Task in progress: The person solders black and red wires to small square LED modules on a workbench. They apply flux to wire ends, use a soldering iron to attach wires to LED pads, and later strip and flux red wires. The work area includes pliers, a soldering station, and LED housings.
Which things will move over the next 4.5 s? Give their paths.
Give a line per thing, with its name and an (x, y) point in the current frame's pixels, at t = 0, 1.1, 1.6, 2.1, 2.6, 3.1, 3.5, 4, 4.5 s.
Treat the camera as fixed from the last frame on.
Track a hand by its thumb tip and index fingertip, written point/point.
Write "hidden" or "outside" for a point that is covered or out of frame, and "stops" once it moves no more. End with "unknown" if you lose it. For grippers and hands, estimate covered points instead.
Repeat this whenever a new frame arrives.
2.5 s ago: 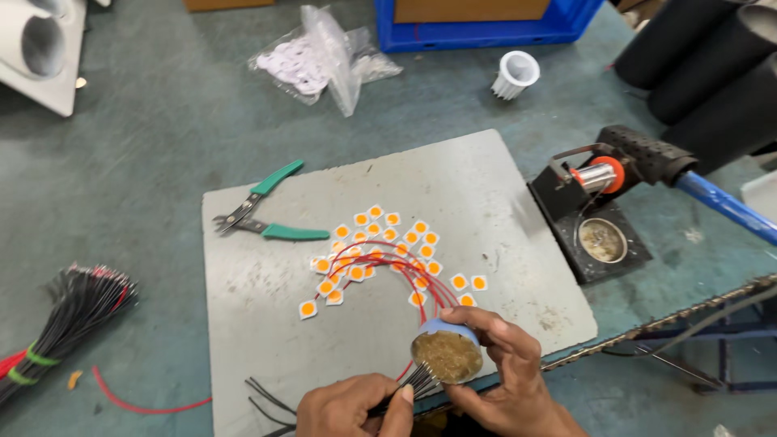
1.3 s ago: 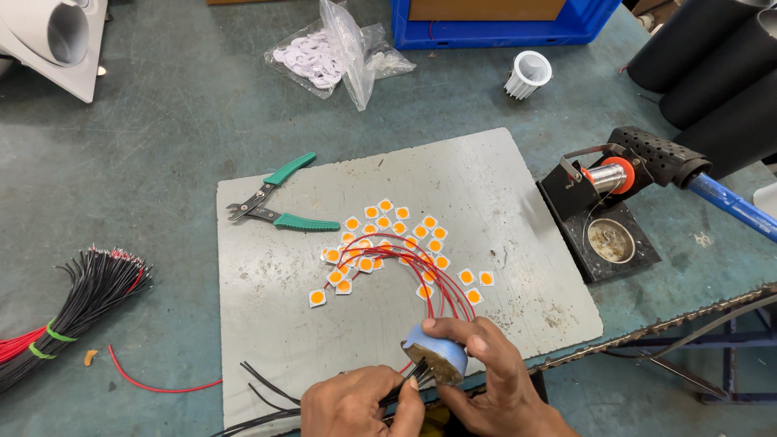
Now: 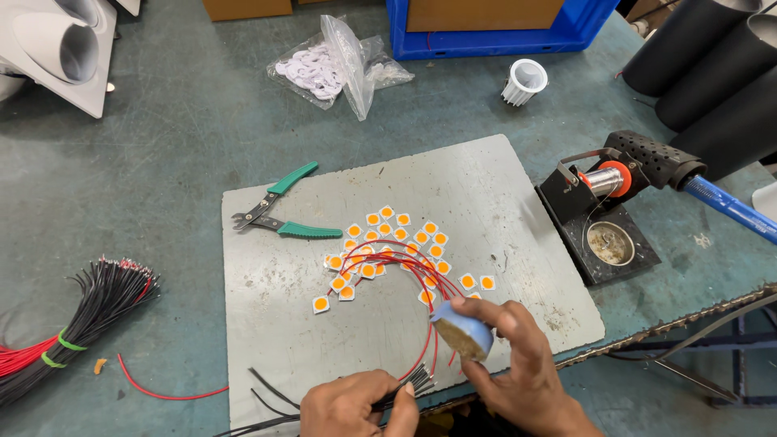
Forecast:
small blue flux tub: (463, 331) (415, 210) (436, 175) (454, 174) (473, 171) (471, 166) (465, 169) (472, 159) (491, 150)
small bunch of black wires: (364, 407) (363, 245) (390, 204) (412, 202) (428, 198) (431, 193) (433, 187) (443, 182) (418, 186)
left hand: (406, 390)/(396, 393) (386, 241)/(378, 240) (412, 201)/(404, 202) (432, 201)/(425, 201) (447, 196)/(442, 194) (447, 191)/(442, 189) (449, 184)/(445, 183) (459, 180)/(451, 178) (435, 185)/(430, 183)
right hand: (464, 357)/(485, 310) (418, 234)/(449, 167) (438, 197)/(467, 138) (454, 197)/(484, 142) (475, 190)/(503, 141) (473, 185)/(499, 140) (467, 186)/(493, 141) (472, 176)/(497, 134) (490, 166)/(518, 127)

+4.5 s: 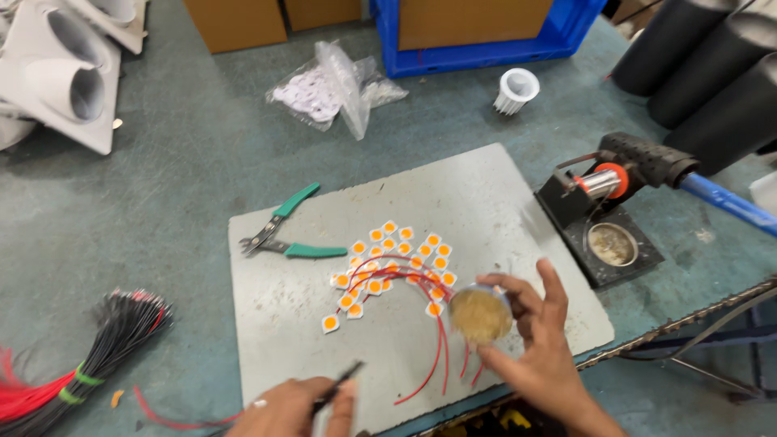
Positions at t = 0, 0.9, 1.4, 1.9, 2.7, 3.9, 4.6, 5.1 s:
small blue flux tub: (480, 314) (516, 232) (508, 256) stops
small bunch of black wires: (310, 407) (251, 407) outside outside outside outside outside outside
blue-handled soldering iron: (694, 185) (694, 185) (694, 185) (567, 261) (337, 399) (516, 427) outside outside
square orange LED module with wire leads: (330, 323) (330, 323) (330, 323) (330, 323) (330, 323) outside outside (296, 435)
left hand: (353, 395)/(343, 387) (290, 382)/(279, 376) (239, 421)/(229, 418) outside outside outside outside outside
right hand: (482, 348)/(544, 260) (500, 252)/(554, 174) outside (769, 333)/outside outside (497, 433)/(492, 414) outside outside

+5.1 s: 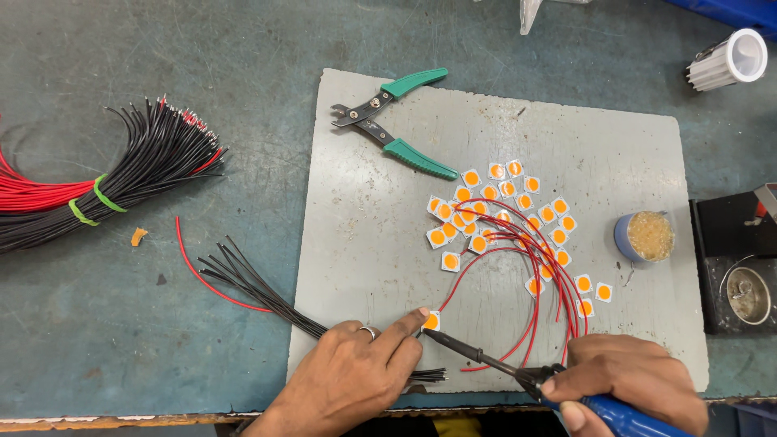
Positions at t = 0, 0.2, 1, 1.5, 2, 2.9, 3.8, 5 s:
small bunch of black wires: (325, 335) (324, 332) (325, 324) (284, 318) (329, 329) (360, 322) (360, 315) hidden
blue-handled soldering iron: (559, 391) (554, 387) (607, 338) (475, 252) (494, 307) (653, 343) (580, 374) outside
square orange LED module with wire leads: (431, 322) (429, 319) (431, 311) (382, 258) (443, 240) stops
square orange LED module with wire leads: (477, 245) (477, 245) (477, 245) (477, 245) (447, 321) (470, 316) (466, 307) hidden
left hand: (393, 363)/(391, 355) (392, 360)/(390, 353) (395, 349)/(393, 342) (360, 301)/(356, 284) (404, 355)/(416, 329) (426, 354)/(423, 348) (424, 346)/(423, 337) unknown
right hand: (562, 400)/(562, 382) (554, 396)/(554, 379) (637, 346)/(625, 320) (465, 288)/(463, 263) (452, 337)/(480, 313) (677, 398)/(672, 350) (591, 385)/(587, 368) outside

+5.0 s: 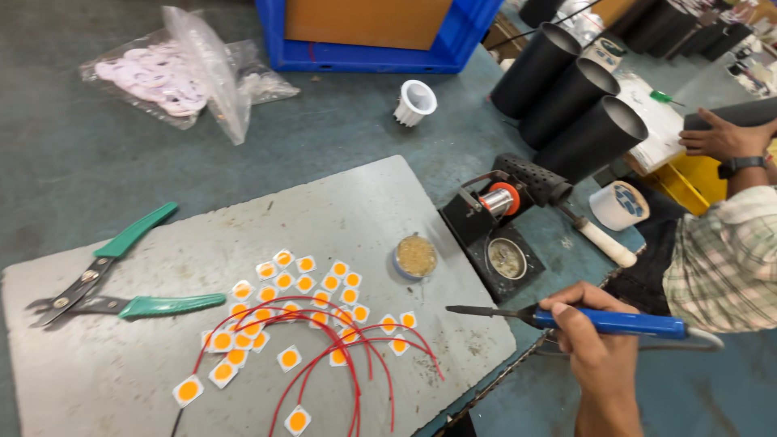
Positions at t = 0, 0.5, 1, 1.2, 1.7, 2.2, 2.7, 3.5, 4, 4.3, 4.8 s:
blue-handled soldering iron: (552, 319) (532, 324) (555, 344) (472, 409) (448, 429) (452, 431) (451, 433) (476, 406) (370, 402) (344, 429) outside
square orange LED module with wire leads: (297, 420) (297, 420) (297, 420) (297, 420) (297, 420) (297, 420) (297, 420) (297, 420) (297, 420) outside outside
right hand: (561, 305)/(548, 308) (538, 316)/(528, 314) (580, 336)/(561, 330) (489, 407)/(476, 394) outside/(449, 418) outside/(459, 419) outside/(451, 419) (501, 405)/(477, 389) (364, 431)/(358, 428) outside outside

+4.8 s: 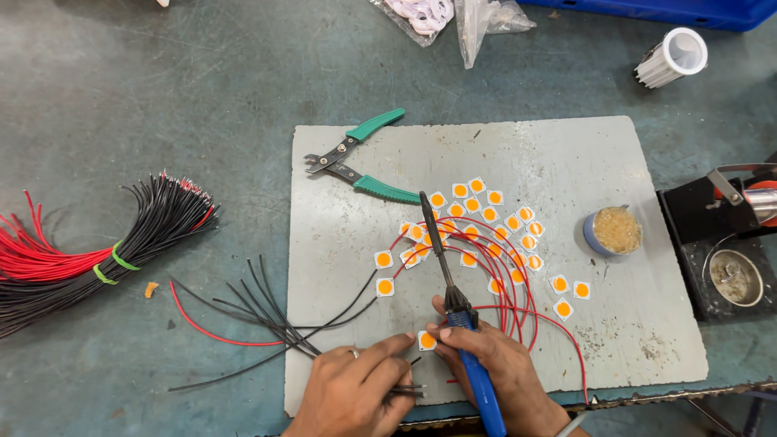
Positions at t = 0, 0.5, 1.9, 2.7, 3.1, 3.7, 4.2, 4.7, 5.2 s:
small bunch of black wires: (318, 356) (321, 360) (330, 360) (330, 358) (329, 356) (268, 346) (264, 350) (267, 352) (271, 362)
blue-handled soldering iron: (461, 322) (459, 330) (550, 410) (552, 404) (562, 386) (491, 234) (468, 212) (418, 237) (402, 247)
square orange LED module with wire leads: (427, 340) (426, 345) (431, 344) (430, 342) (430, 343) (318, 265) (300, 254) (307, 259) (307, 259)
left hand: (401, 385)/(397, 375) (407, 399)/(397, 375) (404, 385)/(399, 373) (415, 402)/(405, 372) (406, 382)/(404, 364) (320, 302)/(305, 300) (303, 306)/(301, 301) (321, 313)/(313, 304) (328, 315)/(322, 308)
right hand: (439, 347)/(447, 331) (440, 357)/(445, 338) (561, 415)/(553, 394) (561, 415)/(556, 395) (572, 395)/(567, 374) (473, 263)/(479, 247) (442, 252)/(453, 218) (428, 267)/(403, 248) (394, 280)/(384, 259)

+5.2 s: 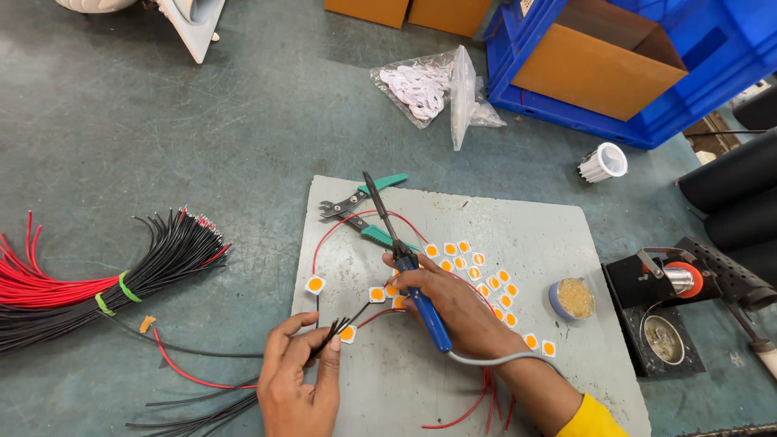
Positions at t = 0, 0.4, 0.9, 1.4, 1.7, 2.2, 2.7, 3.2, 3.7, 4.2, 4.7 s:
small bunch of black wires: (273, 386) (275, 384) (276, 386) (290, 401) (302, 407) (306, 399) stops
blue-handled soldering iron: (412, 277) (419, 268) (424, 264) (435, 332) (439, 352) (479, 374) (544, 435) (512, 434) (521, 431) (508, 426) (535, 398)
square orange LED module with wire leads: hidden (403, 301) (408, 300) (413, 380) (411, 382) (406, 391) stops
left hand: (335, 339)/(328, 333) (339, 340)/(332, 334) (340, 339)/(335, 331) (374, 396)/(373, 373) (387, 431)/(383, 413) (382, 436)/(380, 412) outside/(377, 418) outside/(377, 417) outside/(378, 416) outside/(378, 416) (382, 433)/(378, 410)
right hand: (401, 307)/(396, 286) (409, 310)/(407, 285) (416, 308)/(413, 276) (423, 381)/(425, 351) (418, 394)/(429, 367) (465, 388)/(459, 366) outside/(542, 430) outside/(513, 433) outside/(525, 427) outside/(512, 429) (546, 408)/(535, 385)

